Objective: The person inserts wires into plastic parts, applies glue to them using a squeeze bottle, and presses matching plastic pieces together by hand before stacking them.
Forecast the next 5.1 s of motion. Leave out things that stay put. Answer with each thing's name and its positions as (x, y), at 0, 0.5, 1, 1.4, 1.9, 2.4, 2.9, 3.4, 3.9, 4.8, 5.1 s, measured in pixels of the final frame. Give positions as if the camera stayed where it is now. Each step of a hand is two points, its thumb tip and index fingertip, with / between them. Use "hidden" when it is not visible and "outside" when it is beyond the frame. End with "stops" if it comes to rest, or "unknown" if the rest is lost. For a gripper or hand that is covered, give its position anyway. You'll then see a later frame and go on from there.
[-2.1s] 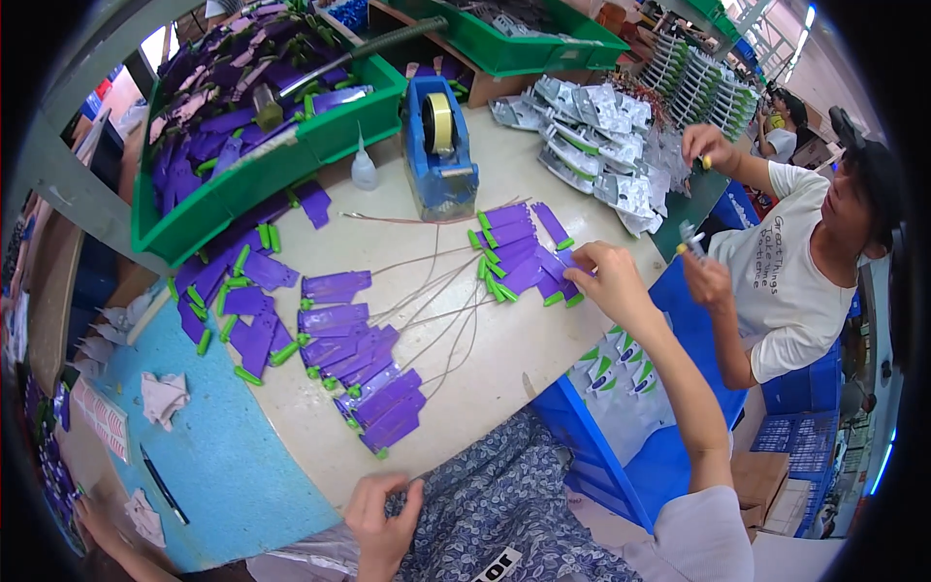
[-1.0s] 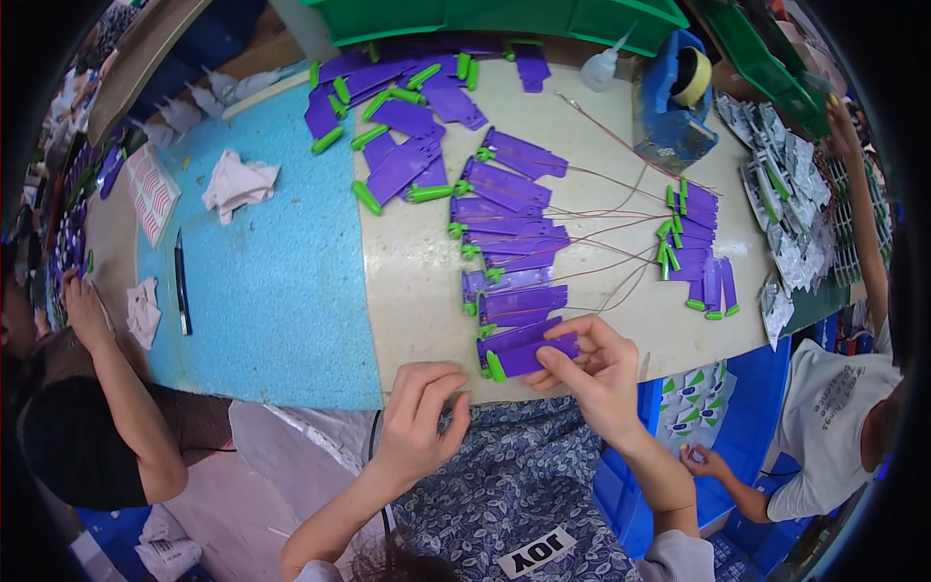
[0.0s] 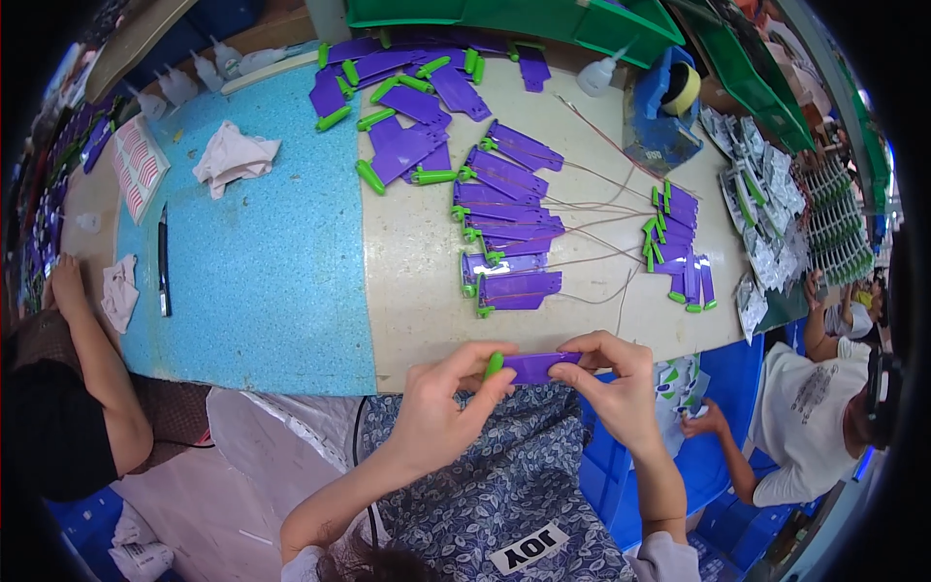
purple cover plate with green tip: (532, 367) (509, 360) (491, 331) (488, 385) (477, 370) hidden hidden hidden hidden hidden hidden
purple wing plate with wire: (532, 370) (512, 363) (498, 333) hidden hidden hidden hidden hidden hidden hidden hidden
purple cover plate with green tip: (707, 282) (707, 282) (702, 276) (539, 290) (504, 317) (529, 336) (512, 346) (473, 296) (481, 393) (483, 377) hidden
purple wing plate with wire: (521, 290) (521, 290) (521, 290) (521, 290) (505, 323) (532, 341) (510, 351) hidden hidden hidden hidden
purple cover plate with green tip: (694, 282) (694, 282) (694, 282) (694, 282) (694, 282) (694, 282) (694, 282) (694, 282) (687, 278) (502, 322) (523, 344)
purple wing plate with wire: (505, 268) (505, 268) (505, 268) (505, 268) (505, 268) (505, 268) (505, 268) (501, 272) (493, 311) (503, 330) (525, 343)
stack of purple wired wings: hidden hidden hidden hidden hidden hidden (501, 349) (464, 299) (467, 395) (485, 380) (514, 330)
left hand: (511, 376)/(508, 349) (524, 359)/(526, 358) (499, 340)/(498, 318) (476, 397)/(478, 378) (454, 388)/(452, 378) (532, 358)/(519, 331) (522, 345)/(523, 344) (465, 304)/(457, 287) (470, 405)/(475, 383) (473, 392)/(470, 374) (528, 355)/(515, 312)
right hand: (549, 369)/(564, 348) (538, 440)/(550, 435) (715, 289)/(720, 281) (543, 289)/(544, 275) (516, 324)/(519, 289) (531, 353)/(555, 323) (631, 317)/(640, 313) (525, 329)/(540, 292) (688, 282)/(696, 278) (504, 329)/(503, 301) (514, 361)/(543, 331)

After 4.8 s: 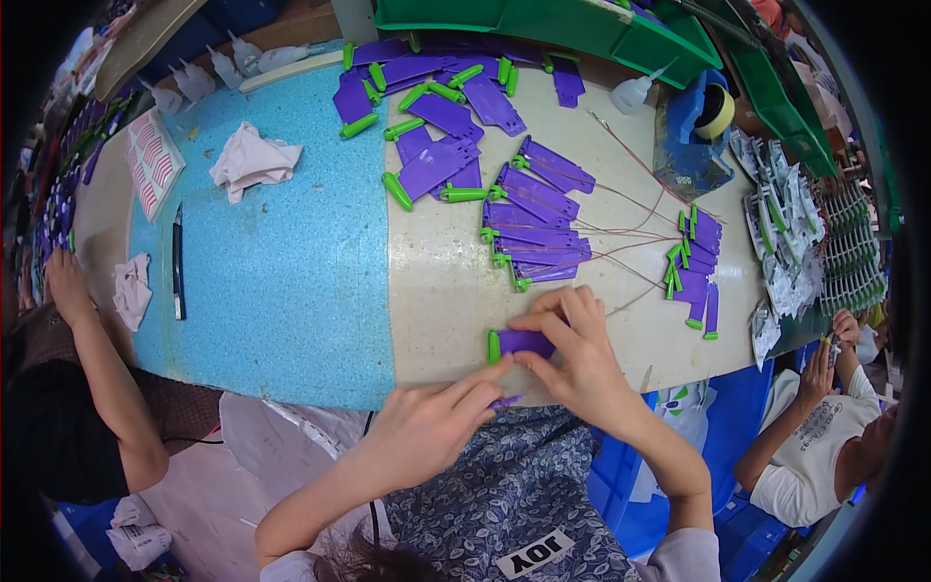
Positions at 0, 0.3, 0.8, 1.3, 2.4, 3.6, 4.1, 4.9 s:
purple cover plate with green tip: (524, 345) (545, 372) (563, 384) (514, 383) hidden hidden hidden hidden
purple wing plate with wire: (524, 351) (545, 368) (560, 385) (506, 385) hidden hidden hidden hidden
purple cover plate with green tip: (711, 310) (711, 310) (711, 310) (711, 310) (550, 294) (552, 337) (546, 371) hidden
purple wing plate with wire: (547, 268) (547, 268) (547, 268) (547, 268) (547, 268) (550, 341) (536, 373) hidden
purple wing plate with wire: hidden hidden hidden (530, 304) (530, 304) (530, 304) (530, 304) (528, 339)
stack of purple wired wings: (503, 402) (537, 357) (558, 381) (502, 388) (497, 374) (494, 339) (527, 380) (520, 347)
left hand: (491, 412)/(490, 395) (548, 382)/(539, 340) (559, 394)/(561, 360) (522, 364)/(533, 380) (486, 386)/(478, 370) (530, 346)/(522, 309) (557, 367)/(559, 372) (485, 368)/(496, 352)
right hand: (525, 350)/(526, 323) (534, 386)/(564, 357) (576, 389)/(582, 364) (563, 405)/(565, 390) (545, 279)/(553, 280) (577, 350)/(579, 327) (593, 405)/(594, 392) (687, 309)/(702, 301)

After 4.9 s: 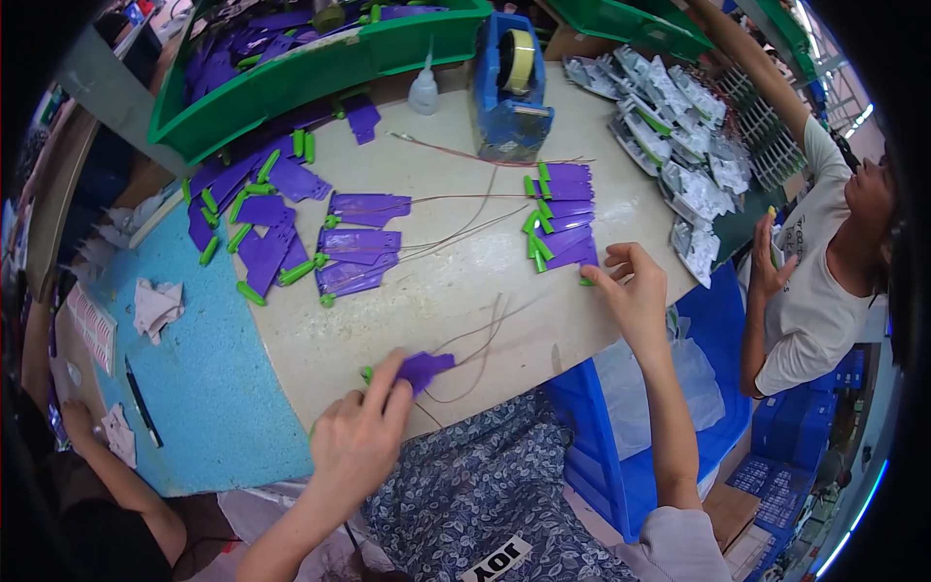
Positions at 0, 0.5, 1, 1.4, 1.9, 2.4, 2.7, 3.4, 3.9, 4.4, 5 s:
purple cover plate with green tip: (588, 265) (675, 248) (411, 364) (406, 383) (403, 404) (425, 410) (402, 409) hidden hidden hidden hidden
purple wing plate with wire: (413, 370) (419, 348) (415, 369) (416, 387) (415, 397) (434, 409) (410, 410) hidden hidden hidden hidden
purple cover plate with green tip: hidden hidden hidden hidden hidden (568, 180) (568, 180) (568, 180) (568, 180) (573, 188) (414, 331)
purple wing plate with wire: (352, 278) (352, 278) (352, 278) (352, 278) (352, 278) (352, 278) (352, 278) (352, 278) (352, 278) (362, 277) (388, 335)
stack of purple wired wings: (413, 378) (416, 369) (427, 450) (391, 429) (390, 405) (428, 410) (403, 413) (349, 339) (365, 411) (340, 324) (398, 420)
left hand: (388, 408)/(390, 391) (413, 404)/(402, 388) (407, 476)/(408, 442) (387, 440)/(376, 427) (419, 422)/(408, 388) (431, 424)/(426, 400) (419, 402)/(432, 389) (368, 344)/(378, 349) (363, 385)/(388, 382) (353, 333)/(340, 314) (398, 436)/(388, 419)
right hand: (594, 265)/(609, 249) (661, 265)/(671, 261) (421, 352)/(414, 339) (412, 374)/(407, 362) (437, 410)/(447, 391) (461, 397)/(455, 371) (484, 394)/(472, 364) (429, 318)/(425, 284) (427, 388)/(411, 362) (586, 189)/(587, 174) (425, 330)/(411, 317)

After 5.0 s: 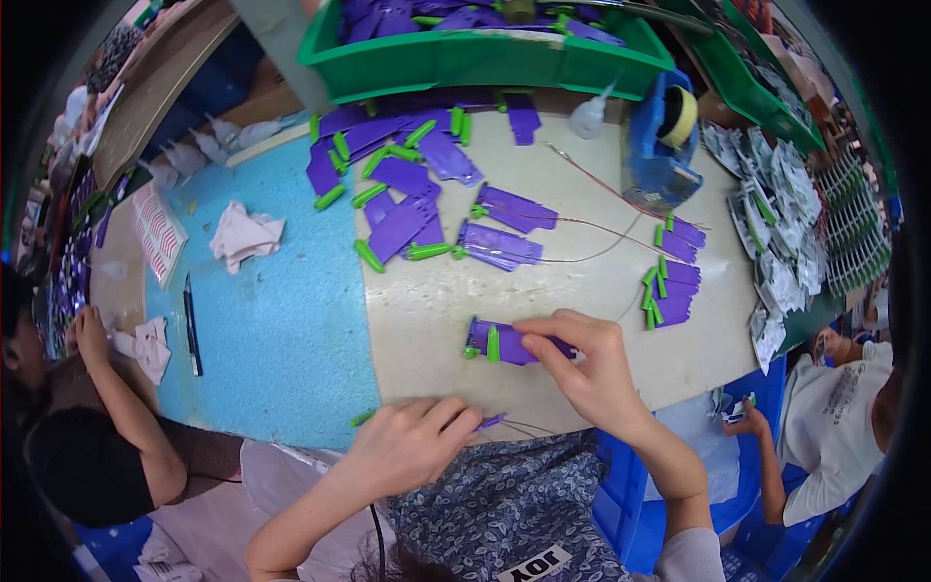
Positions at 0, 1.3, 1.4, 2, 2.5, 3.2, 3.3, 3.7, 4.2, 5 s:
purple cover plate with green tip: (524, 345) (534, 389) (532, 389) (550, 427) (529, 400) (478, 358) hidden hidden hidden hidden
purple wing plate with wire: (495, 340) (533, 390) (531, 390) (550, 425) (527, 401) hidden hidden hidden hidden hidden
purple cover plate with green tip: (684, 233) (684, 233) (684, 233) (684, 233) (684, 233) (684, 233) (684, 233) (682, 232) (693, 226) (499, 343)
purple wing plate with wire: (499, 246) (499, 246) (499, 246) (499, 246) (499, 246) (499, 246) (503, 247) (498, 318) (498, 318) (521, 349)
stack of purple wired wings: (473, 423) (525, 383) (522, 378) (540, 417) (524, 400) (469, 367) (455, 279) (468, 387) (472, 411) (462, 351)
left hand: (467, 438)/(464, 420) (530, 403)/(531, 366) (532, 402)/(532, 365) (558, 441)/(554, 392) (540, 417)/(531, 392) (498, 350)/(495, 365) (474, 287)/(456, 280) (475, 399)/(467, 384) (483, 422)/(477, 402) (469, 363)/(454, 342)
right hand: (532, 346)/(522, 330) (560, 386)/(569, 365) (562, 387)/(570, 365) (520, 473)/(528, 394) (560, 391)/(565, 391) (527, 415)/(517, 389) (536, 310)/(544, 274) (684, 241)/(683, 224) (701, 244)/(702, 227) (500, 363)/(520, 327)

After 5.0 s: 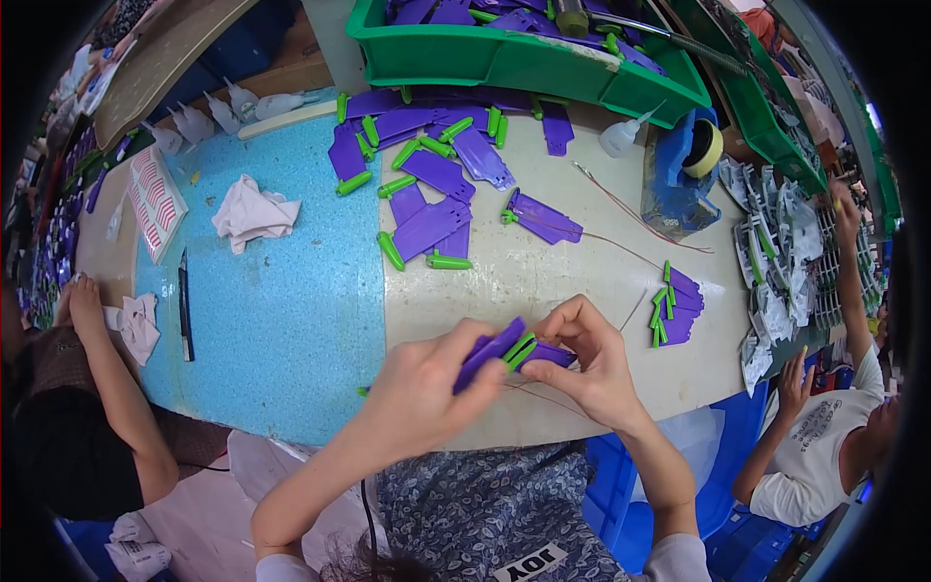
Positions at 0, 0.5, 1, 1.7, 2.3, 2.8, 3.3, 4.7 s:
purple cover plate with green tip: (541, 354) (540, 380) (558, 398) (527, 393) hidden hidden hidden hidden
purple wing plate with wire: (541, 358) (534, 373) (538, 390) hidden hidden hidden hidden hidden
purple cover plate with green tip: (682, 281) (682, 281) (682, 281) (682, 281) (684, 263) (507, 254) (506, 262) (507, 422)
purple wing plate with wire: (544, 218) (544, 218) (544, 218) (544, 218) (515, 261) (504, 269) (506, 270) (507, 425)
stack of purple wired wings: (486, 355) (517, 376) (537, 394) (497, 390) (526, 316) (425, 324) (423, 335) (420, 325)
left hand: (493, 367)/(478, 346) (535, 384)/(525, 357) (540, 404)/(538, 380) (507, 398)/(497, 389) (529, 327)/(526, 304) (475, 332)/(473, 310) (479, 360)/(470, 337) (518, 414)/(527, 418)
right hand: (522, 370)/(545, 337) (528, 382)/(548, 354) (571, 384)/(578, 359) (565, 251)/(590, 211) (675, 282)/(681, 266) (509, 247)/(504, 239) (507, 269)/(508, 246) (561, 448)/(561, 442)

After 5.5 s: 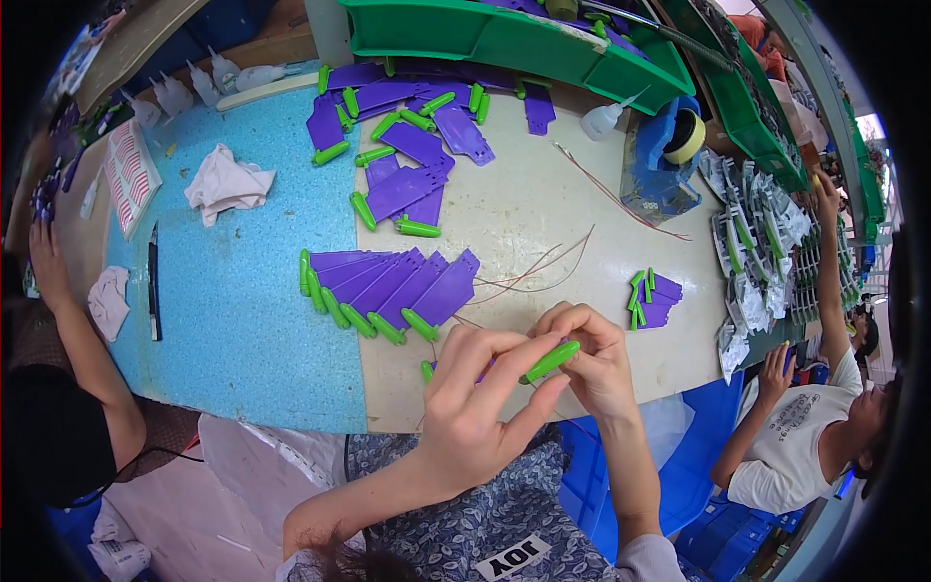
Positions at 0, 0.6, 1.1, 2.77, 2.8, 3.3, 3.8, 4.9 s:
white glue squeeze bottle: (601, 121) (601, 121) (601, 121) (601, 121) (601, 121) (601, 121) (601, 121) (585, 385)
purple cover plate with green tip: (550, 361) (526, 376) (483, 350) hidden hidden hidden hidden hidden
purple wing plate with wire: (550, 364) (526, 377) (486, 350) hidden hidden hidden hidden hidden
stack of purple wired wings: (384, 288) (384, 288) (384, 288) (400, 322) (399, 323) (402, 313) (397, 281) (359, 291)
left hand: (552, 379)/(553, 336) (501, 399)/(480, 365) (440, 381)/(411, 328) (396, 356)/(373, 309) (396, 357)/(374, 309) (397, 366)/(380, 311) (413, 305)/(407, 282) (397, 311)/(386, 279)
right hand: (549, 352)/(551, 337) (548, 378)/(549, 359) (527, 352)/(514, 326) (462, 325)/(440, 275) (460, 326)/(436, 276) (469, 319)/(455, 264) (531, 253)/(539, 205) (533, 410)/(577, 348)

